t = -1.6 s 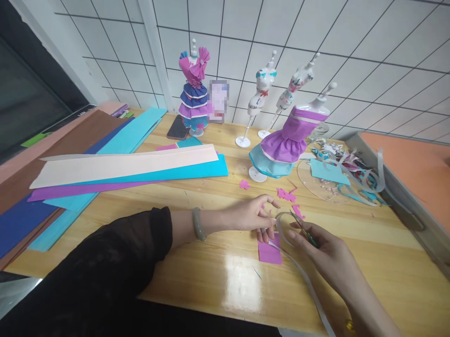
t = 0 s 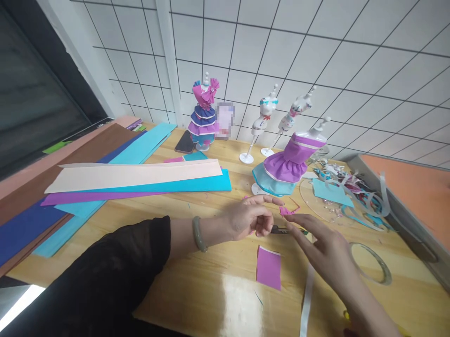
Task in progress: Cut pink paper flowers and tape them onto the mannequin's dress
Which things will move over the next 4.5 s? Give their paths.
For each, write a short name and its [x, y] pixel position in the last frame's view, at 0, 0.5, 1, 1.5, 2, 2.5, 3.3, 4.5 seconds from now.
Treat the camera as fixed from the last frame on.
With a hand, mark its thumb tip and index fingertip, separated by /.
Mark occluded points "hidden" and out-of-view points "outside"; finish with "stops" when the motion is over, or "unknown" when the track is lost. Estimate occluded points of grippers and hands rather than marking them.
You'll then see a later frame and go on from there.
left hand: [273, 217]/[282, 206] [270, 209]/[277, 202] [263, 201]/[267, 195] [268, 194]/[262, 196] [265, 192]/[263, 196] [265, 191]/[262, 197] [269, 190]/[270, 196] [270, 192]/[272, 198]
right hand: [287, 226]/[282, 219] [280, 208]/[275, 214] [276, 207]/[275, 211] [278, 204]/[271, 195] [276, 204]/[270, 190] [276, 206]/[270, 190] [287, 202]/[285, 208] [283, 203]/[276, 202]

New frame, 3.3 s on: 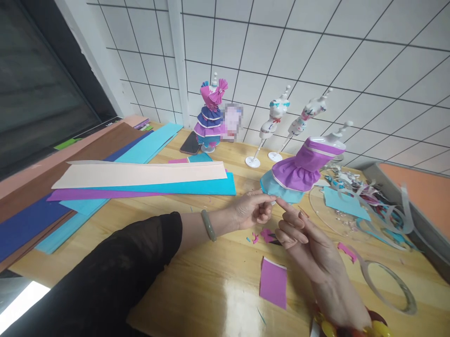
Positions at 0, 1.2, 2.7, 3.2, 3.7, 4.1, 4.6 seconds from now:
left hand: [277, 198]/[278, 204] [278, 199]/[280, 206] [270, 194]/[280, 200] [271, 193]/[275, 197] [267, 189]/[269, 194] [259, 185]/[261, 192] [255, 184]/[256, 187]
right hand: [297, 212]/[294, 219] [292, 214]/[285, 212] [280, 208]/[281, 197] [284, 211]/[278, 199] [296, 227]/[298, 234] [306, 224]/[305, 228] [272, 228]/[273, 238]

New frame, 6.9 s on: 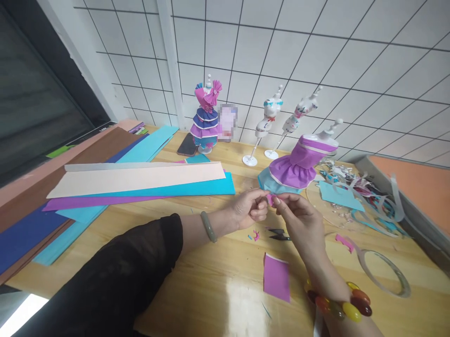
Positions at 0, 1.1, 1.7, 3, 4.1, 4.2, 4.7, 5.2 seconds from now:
left hand: [270, 194]/[269, 202] [267, 193]/[264, 202] [266, 192]/[263, 202] [270, 198]/[265, 204] [266, 204]/[264, 202] [266, 204]/[264, 202] [265, 197]/[263, 199] [271, 209]/[277, 211]
right hand: [274, 199]/[276, 200] [293, 201]/[290, 200] [282, 214]/[275, 198] [302, 198]/[306, 211] [381, 202]/[394, 204] [388, 204]/[404, 203] [389, 206]/[377, 223] [362, 265]/[366, 269]

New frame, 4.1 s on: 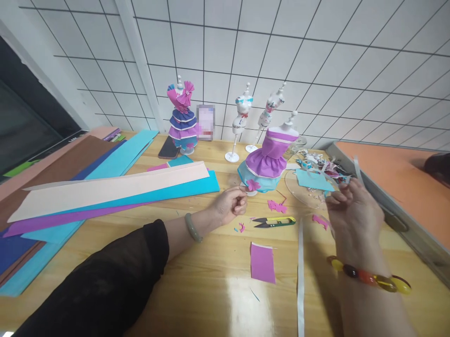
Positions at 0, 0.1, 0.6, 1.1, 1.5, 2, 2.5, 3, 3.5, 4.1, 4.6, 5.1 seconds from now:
roll of white double-sided tape: [345, 240] [345, 240] [345, 240] [350, 239] [358, 226] [308, 223] [297, 249] [292, 246] [291, 244] [285, 240] stops
left hand: [246, 196]/[245, 195] [247, 196]/[245, 195] [245, 190]/[244, 193] [252, 201]/[258, 202] [266, 209]/[267, 214] [284, 246]/[283, 246] [284, 251]/[284, 258] [284, 248]/[281, 249] [283, 246]/[282, 230] [277, 248]/[282, 242] [278, 244]/[281, 237] [277, 248]/[283, 238]
right hand: [341, 182]/[351, 182] [346, 183]/[358, 180] [345, 184]/[338, 200] [334, 239]/[338, 242] [343, 246]/[345, 243] [305, 249]/[300, 242] [296, 260]/[293, 251] [287, 249]/[281, 239] [284, 249]/[279, 241] [283, 251]/[275, 240] [280, 249]/[279, 246] [276, 245]/[277, 247]

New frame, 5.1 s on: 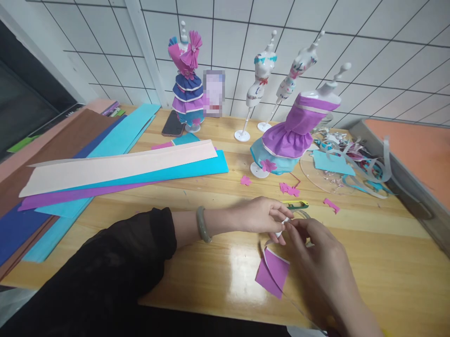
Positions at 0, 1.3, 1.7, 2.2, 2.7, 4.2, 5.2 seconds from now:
roll of white double-sided tape: [300, 225] [297, 225] [299, 232] [296, 233] [296, 233] [297, 236] [300, 238]
yellow and black thread snips: [295, 206] [295, 206] [295, 206] [295, 206] [290, 207] [300, 220] [324, 223]
left hand: [290, 231]/[296, 221] [289, 215]/[291, 212] [290, 209]/[291, 206] [289, 210]/[289, 202] [287, 213]/[289, 206] [291, 223]/[292, 214] [288, 216]/[289, 192]
right hand: [288, 228]/[288, 230] [296, 213]/[290, 210] [299, 223]/[292, 213] [300, 226]/[293, 215] [293, 212]/[285, 206] [306, 224]/[293, 227] [293, 237]/[295, 236]

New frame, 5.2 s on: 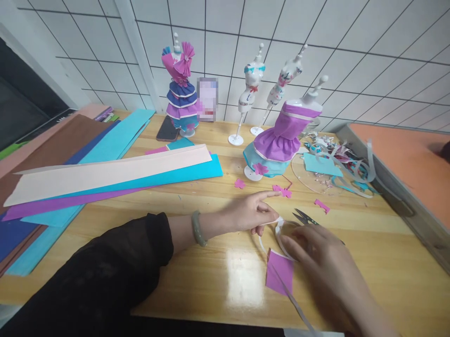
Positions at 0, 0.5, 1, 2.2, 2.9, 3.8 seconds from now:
roll of white double-sided tape: [290, 239] [305, 236] [313, 236] [303, 239] stops
left hand: [280, 218]/[281, 194] [278, 219]/[278, 189] [272, 218]/[278, 191] [274, 205]/[279, 200] [258, 179]/[256, 177] [257, 171]/[252, 167]
right hand: [286, 239]/[289, 237] [297, 244]/[304, 257] [300, 239]/[308, 253] [286, 209]/[285, 211] [270, 182]/[262, 177] [266, 182]/[259, 173]

